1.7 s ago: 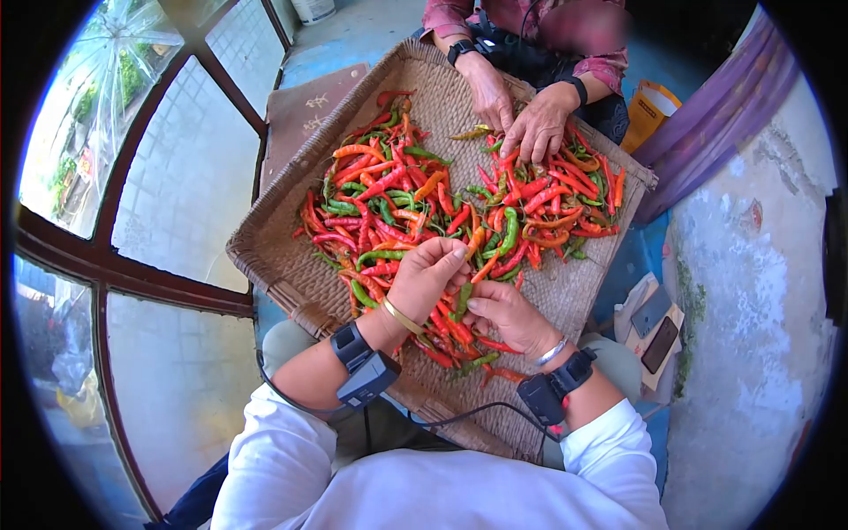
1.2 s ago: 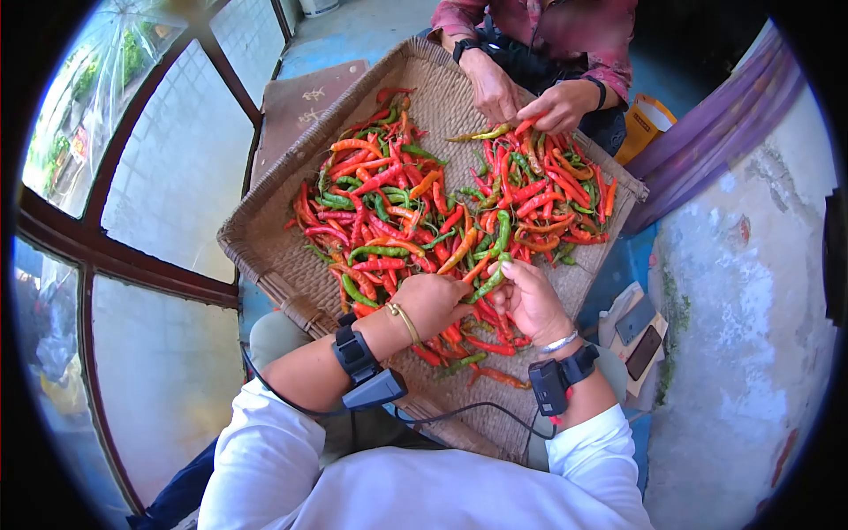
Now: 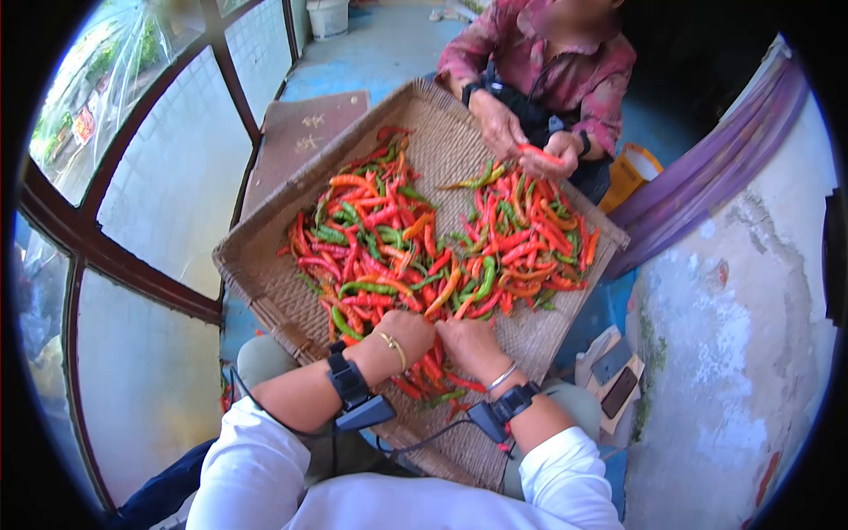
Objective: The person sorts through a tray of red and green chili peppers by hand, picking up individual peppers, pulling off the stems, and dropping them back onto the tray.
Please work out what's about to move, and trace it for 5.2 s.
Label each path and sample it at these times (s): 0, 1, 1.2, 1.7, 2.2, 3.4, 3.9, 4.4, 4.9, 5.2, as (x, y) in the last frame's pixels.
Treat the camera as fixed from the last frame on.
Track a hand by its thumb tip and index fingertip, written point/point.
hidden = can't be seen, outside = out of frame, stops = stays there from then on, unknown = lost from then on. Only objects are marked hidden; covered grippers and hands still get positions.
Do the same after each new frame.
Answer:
red chili pepper: hidden hidden hidden hidden hidden (451, 329) (497, 237) hidden hidden hidden
left hand: (420, 339)/(416, 337) (434, 350)/(423, 339) (434, 348)/(424, 338) (423, 357)/(422, 351) (433, 343)/(435, 336) (452, 316)/(446, 317) (448, 305)/(447, 304) (430, 376)/(429, 363) (420, 369)/(425, 357) (408, 357)/(409, 353)
right hand: (447, 336)/(447, 333) (523, 269)/(513, 268) (538, 254)/(523, 243) (445, 370)/(446, 360) (446, 354)/(455, 343) (442, 347)/(442, 350) (522, 249)/(511, 244) (453, 359)/(462, 348) (450, 378)/(458, 368) (451, 377)/(455, 367)

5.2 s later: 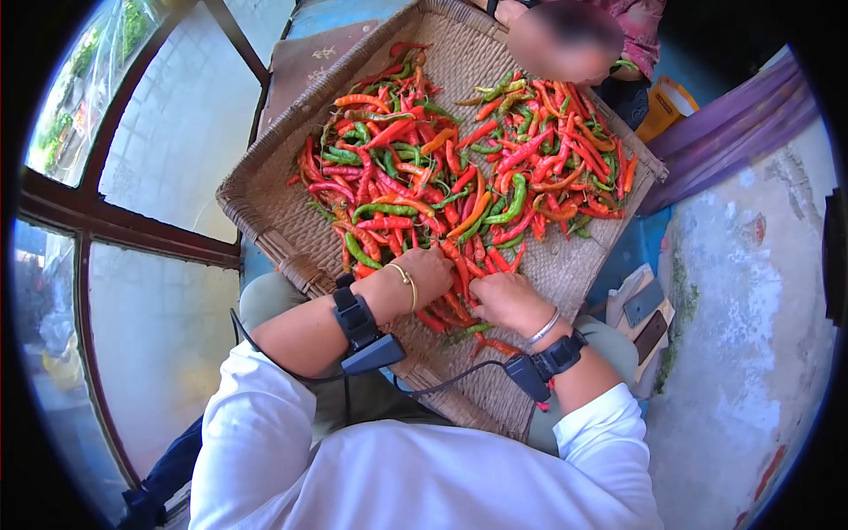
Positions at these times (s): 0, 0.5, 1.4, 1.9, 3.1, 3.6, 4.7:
orange chili pepper: hidden hidden hidden hidden (483, 251) (518, 176) hidden
left hand: (431, 286)/(432, 282) (463, 272)/(467, 254) (461, 262)/(461, 252) (444, 266)/(449, 261) (486, 263)/(484, 227) (469, 277)/(465, 261) (447, 246)/(446, 231)
right hand: (477, 309)/(482, 298) (477, 256)/(470, 262) (500, 226)/(494, 214) (489, 317)/(498, 307) (494, 229)/(486, 232) (558, 167)/(542, 166) (467, 251)/(460, 236)

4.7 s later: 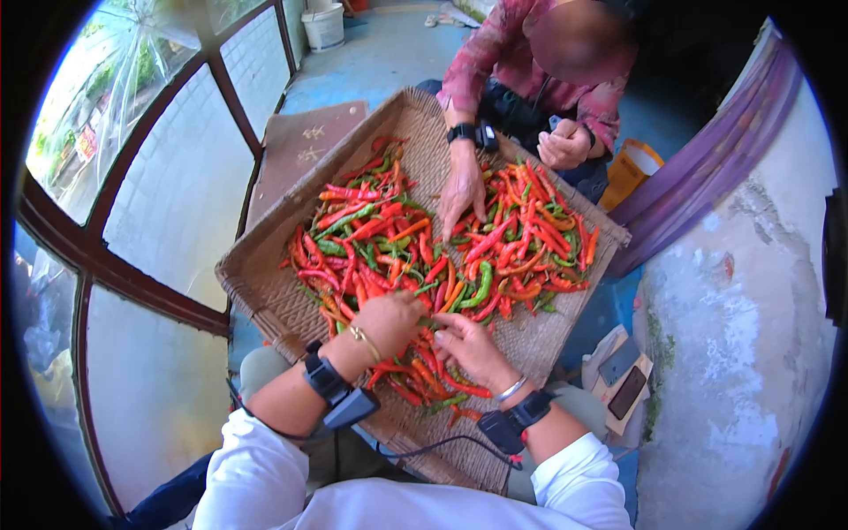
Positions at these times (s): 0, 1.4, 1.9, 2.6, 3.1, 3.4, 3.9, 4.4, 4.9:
red chili pepper: hidden hidden hidden (449, 319) (477, 248) hidden hidden hidden hidden
left hand: (420, 330)/(419, 317) (416, 338)/(419, 331) (421, 336)/(421, 330) (438, 336)/(440, 318) (408, 336)/(400, 329) (404, 319)/(402, 313) (422, 316)/(420, 306) (441, 327)/(435, 313) (440, 336)/(442, 320)
right hand: (437, 334)/(432, 320) (448, 325)/(437, 318) (439, 335)/(434, 325) (461, 311)/(450, 311) (516, 255)/(504, 245) (470, 300)/(462, 294) (455, 316)/(448, 308) (454, 316)/(448, 316) (459, 310)/(453, 317)

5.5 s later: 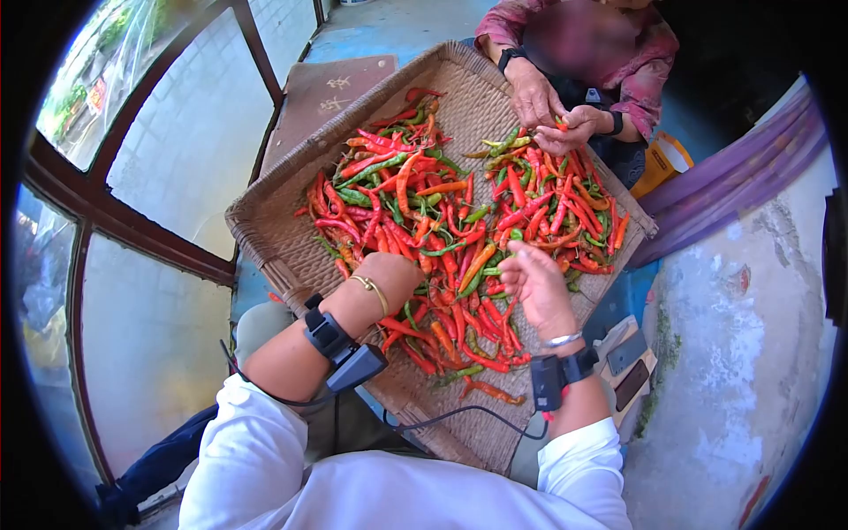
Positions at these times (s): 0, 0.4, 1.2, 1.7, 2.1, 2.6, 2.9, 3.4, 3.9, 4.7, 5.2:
small green chili pepper: hidden hidden (474, 293) (457, 288) hidden hidden hidden hidden hidden hidden hidden
curved green chili pepper: hidden hidden hidden hidden hidden hidden (468, 288) (484, 306) hidden hidden hidden
left hand: (406, 292)/(405, 284) (402, 293)/(405, 289) (460, 312)/(463, 300) (449, 271)/(447, 263) (431, 268)/(428, 260) (445, 263)/(446, 255) (463, 299)/(461, 286) (414, 312)/(407, 303) (396, 324)/(394, 317) (437, 311)/(440, 305) (465, 293)/(463, 289)
right hand: (523, 251)/(511, 245) (484, 279)/(474, 273) (494, 272)/(480, 280) (453, 310)/(452, 316) (523, 252)/(513, 245) (476, 278)/(469, 273) (476, 277)/(468, 280) (508, 272)/(496, 288) (500, 263)/(489, 259) (469, 286)/(463, 282) (473, 281)/(466, 276)

